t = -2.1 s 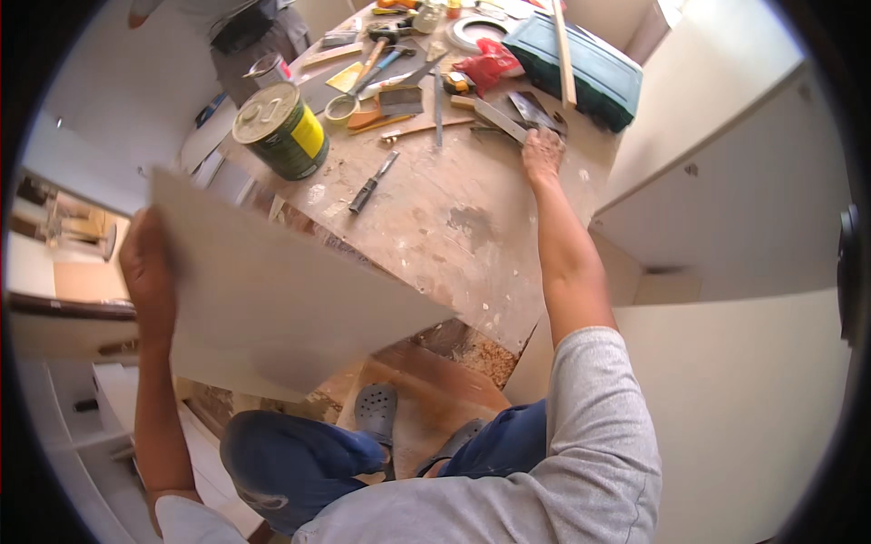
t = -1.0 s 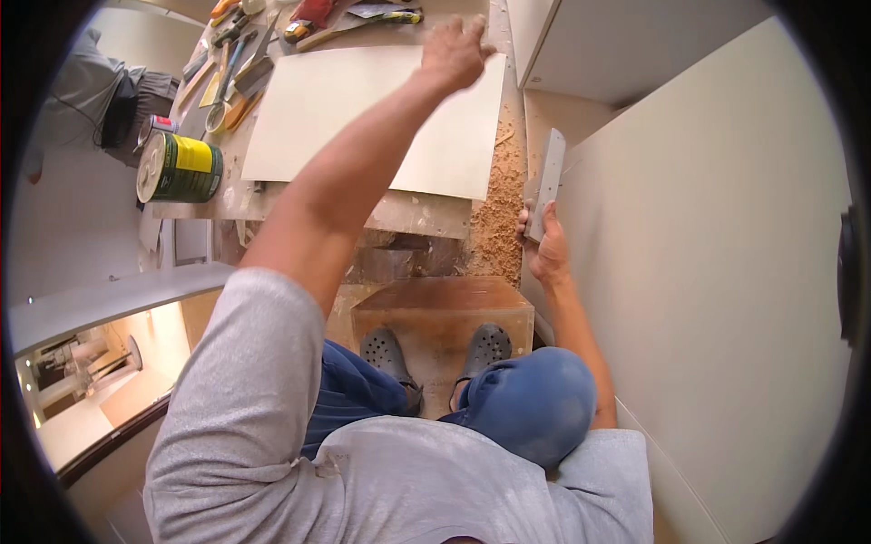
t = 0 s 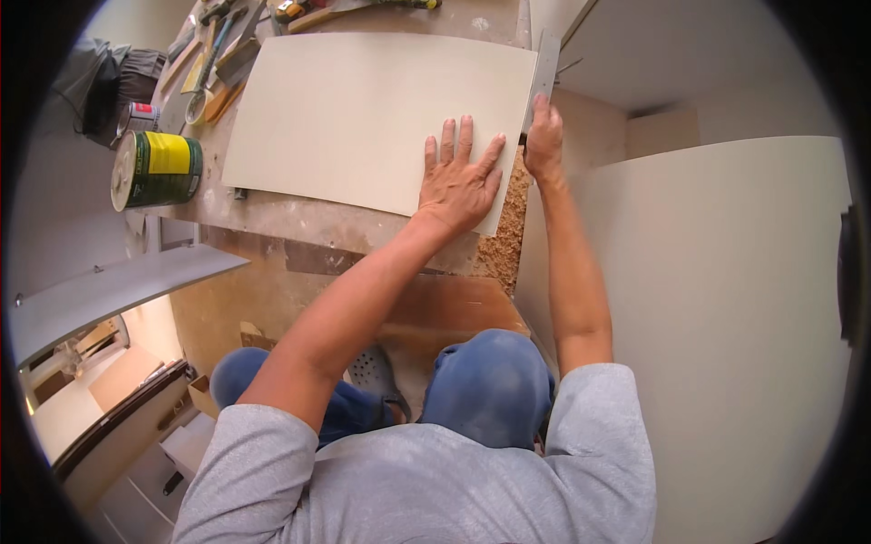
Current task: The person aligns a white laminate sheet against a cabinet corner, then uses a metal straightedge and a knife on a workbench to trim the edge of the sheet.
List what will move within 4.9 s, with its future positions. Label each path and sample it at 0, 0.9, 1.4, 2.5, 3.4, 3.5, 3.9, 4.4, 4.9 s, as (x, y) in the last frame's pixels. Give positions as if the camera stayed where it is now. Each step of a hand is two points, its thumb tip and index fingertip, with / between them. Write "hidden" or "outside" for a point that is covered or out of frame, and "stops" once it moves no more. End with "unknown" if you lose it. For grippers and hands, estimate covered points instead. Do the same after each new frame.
wooden hand plane: (542, 84) (527, 156) (535, 147) (359, 236) (381, 154) (382, 153) (382, 154) (382, 152) (361, 142)
claw hammer with wooden handle: (340, 10) (340, 10) (340, 10) (340, 10) (340, 10) (345, 6) (353, 7) (410, 1) (380, 249)
right hand: (543, 93)/(522, 96) (519, 179)/(504, 178) (532, 169)/(516, 167) (400, 227)/(398, 202) (429, 4)/outside outside outside outside (435, 87)/(433, 104)

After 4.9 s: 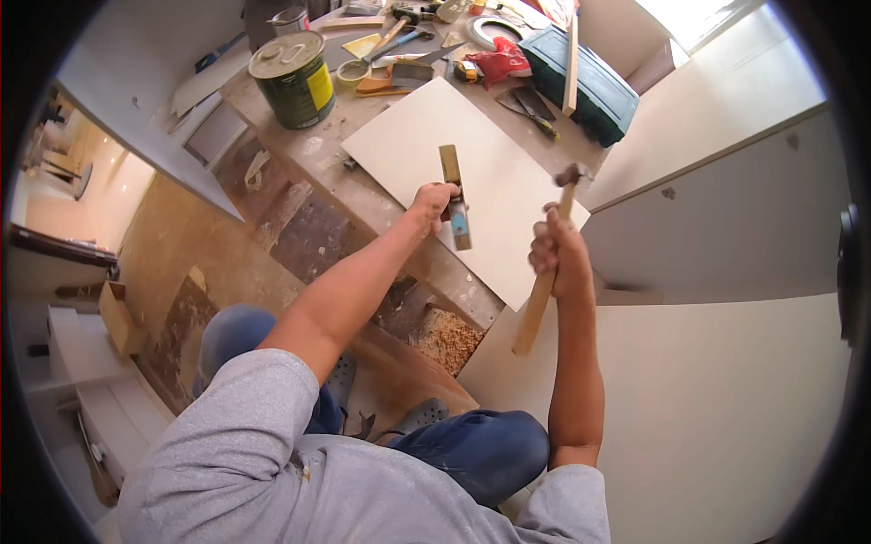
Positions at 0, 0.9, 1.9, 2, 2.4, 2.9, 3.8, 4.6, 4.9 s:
wooden hand plane: (455, 197) (441, 175) (483, 179) (492, 174) (499, 163) (536, 159) (439, 234) (580, 276) (569, 228)
claw hammer with wooden handle: (548, 258) (503, 266) (558, 245) (566, 258) (578, 245) (585, 233) (565, 145) stops
left hand: (461, 186)/(464, 188) (436, 161)/(439, 159) (466, 139)/(492, 157) (473, 137)/(497, 154) (480, 129)/(508, 146) (516, 122)/(543, 114) (443, 213)/(443, 216) (528, 271)/(542, 250) (520, 270)/(534, 249)
right hand: (565, 204)/(554, 211) (522, 221)/(497, 227) (548, 236)/(551, 219) (545, 244)/(552, 230) (570, 236)/(568, 225) (582, 233)/(577, 233) (514, 122)/(515, 104) (574, 284)/(562, 284) (570, 227)/(561, 231)

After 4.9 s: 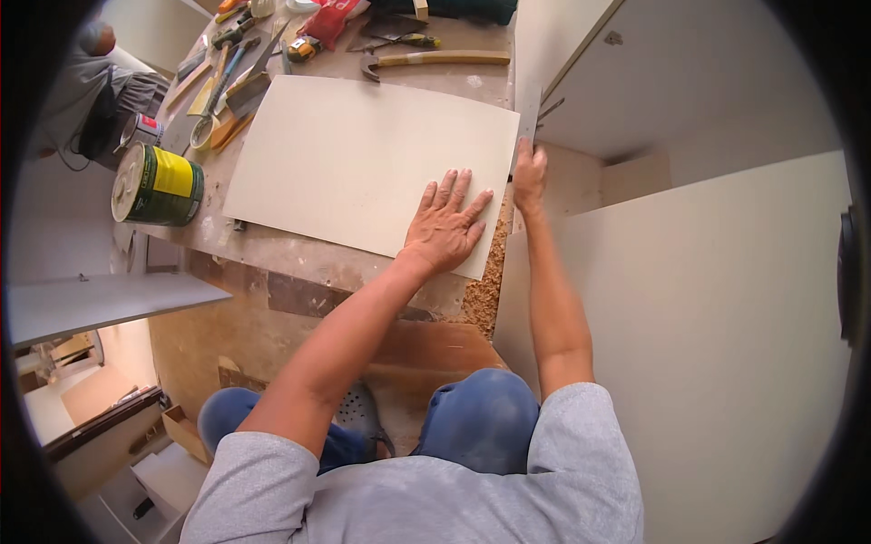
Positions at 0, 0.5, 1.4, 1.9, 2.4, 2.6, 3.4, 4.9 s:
wooden hand plane: (525, 133) (538, 145) (529, 192) (549, 111) (555, 117) (547, 111) (536, 168) (538, 202)
right hand: (525, 133)/(520, 140) (530, 157)/(519, 159) (522, 208)/(511, 203) (548, 113)/(536, 120) (554, 122)/(540, 127) (546, 112)/(535, 116) (532, 180)/(519, 174) (533, 218)/(521, 223)

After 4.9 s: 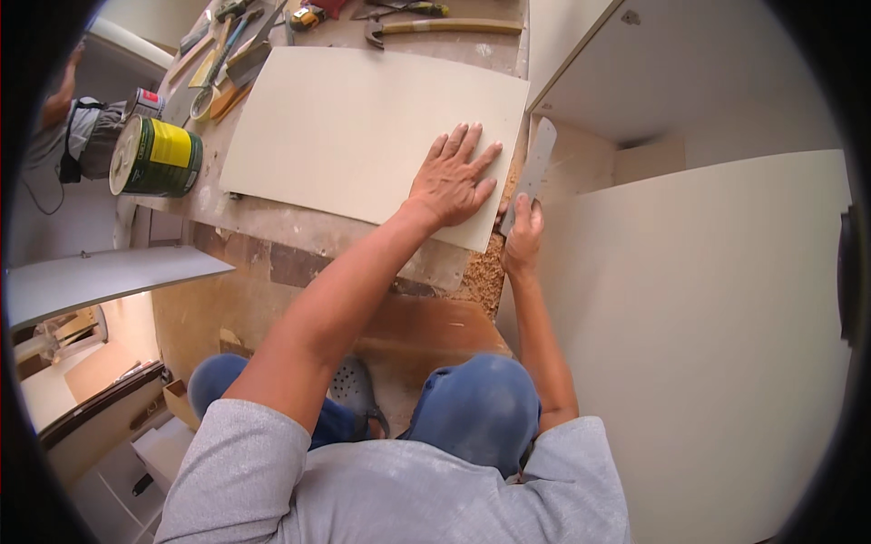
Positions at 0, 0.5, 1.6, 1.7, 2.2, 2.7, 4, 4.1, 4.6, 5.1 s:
wooden hand plane: (531, 174) (545, 70) (529, 128) (527, 135) (511, 202) (523, 222) (541, 75) (535, 79) (529, 129) (508, 216)
right hand: (525, 191)/(512, 196) (543, 73)/(528, 80) (524, 141)/(514, 134) (522, 153)/(510, 145) (503, 221)/(490, 222) (521, 243)/(508, 249) (542, 79)/(526, 83) (537, 87)/(521, 91) (527, 141)/(511, 136) (499, 240)/(486, 242)

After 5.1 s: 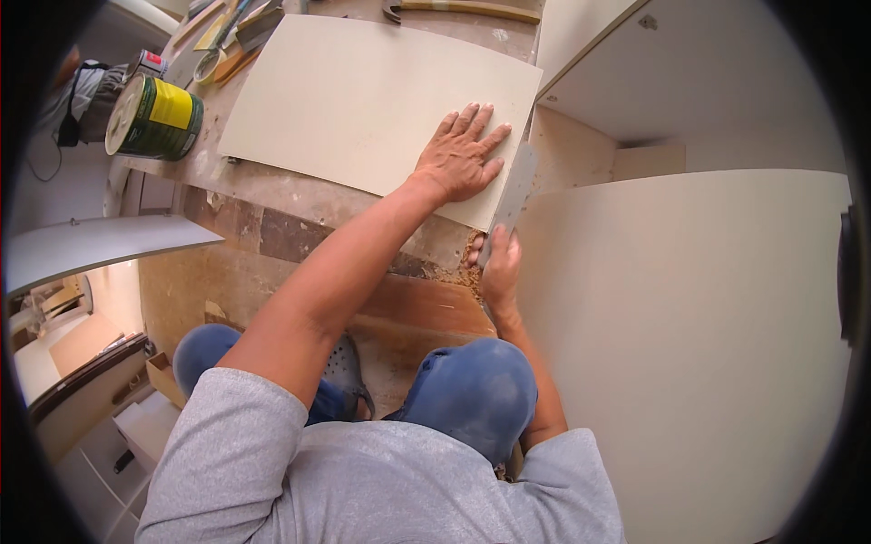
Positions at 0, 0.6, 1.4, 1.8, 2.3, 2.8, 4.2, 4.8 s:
white laminate board: (382, 112) (382, 112) (377, 112) (382, 118) (131, 175) hidden hidden (410, 246)
wooden hand plane: (510, 201) (537, 265) (452, 31) (462, 26) stops
right hand: (499, 224)/(485, 225) (530, 281)/(516, 279) (479, 41)/(492, 33) (396, 69)/(405, 51) (541, 218)/(576, 199) unknown

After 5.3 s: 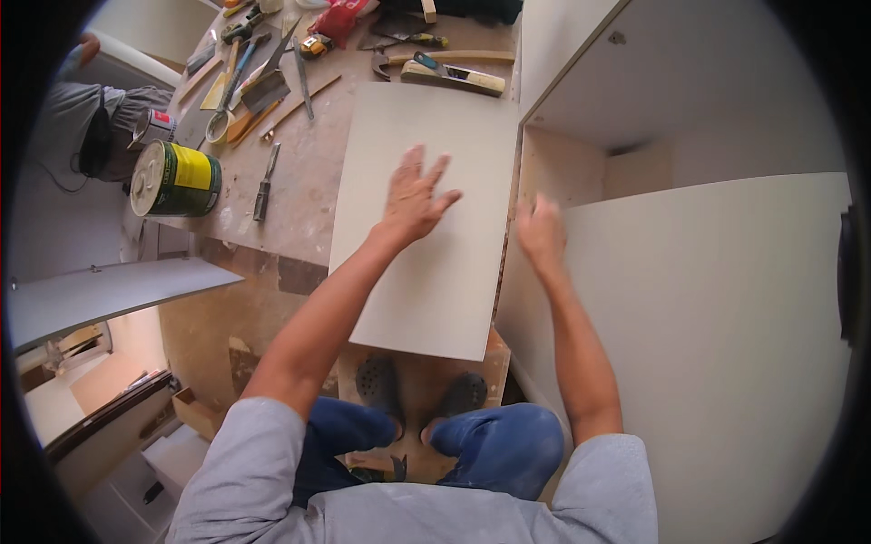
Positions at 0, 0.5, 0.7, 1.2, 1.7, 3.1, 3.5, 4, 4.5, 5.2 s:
wooden hand plane: (452, 78) (462, 70) (542, 87) (537, 161) (533, 116) (513, 177) (526, 90) (519, 148) (535, 202) (514, 182)
left hand: (456, 191)/(443, 147) (512, 180)/(496, 134) (501, 180)/(485, 136) (499, 157)/(491, 125) (507, 132)/(503, 105) unknown
right hand: (526, 200)/(536, 198) (491, 81)/(498, 68) (540, 115)/(544, 115) (533, 166)/(520, 170) (533, 124)/(520, 119) (510, 195)/(499, 191) (526, 98)/(514, 102) (516, 168)/(507, 168) (528, 221)/(520, 220) (510, 198)/(502, 196)

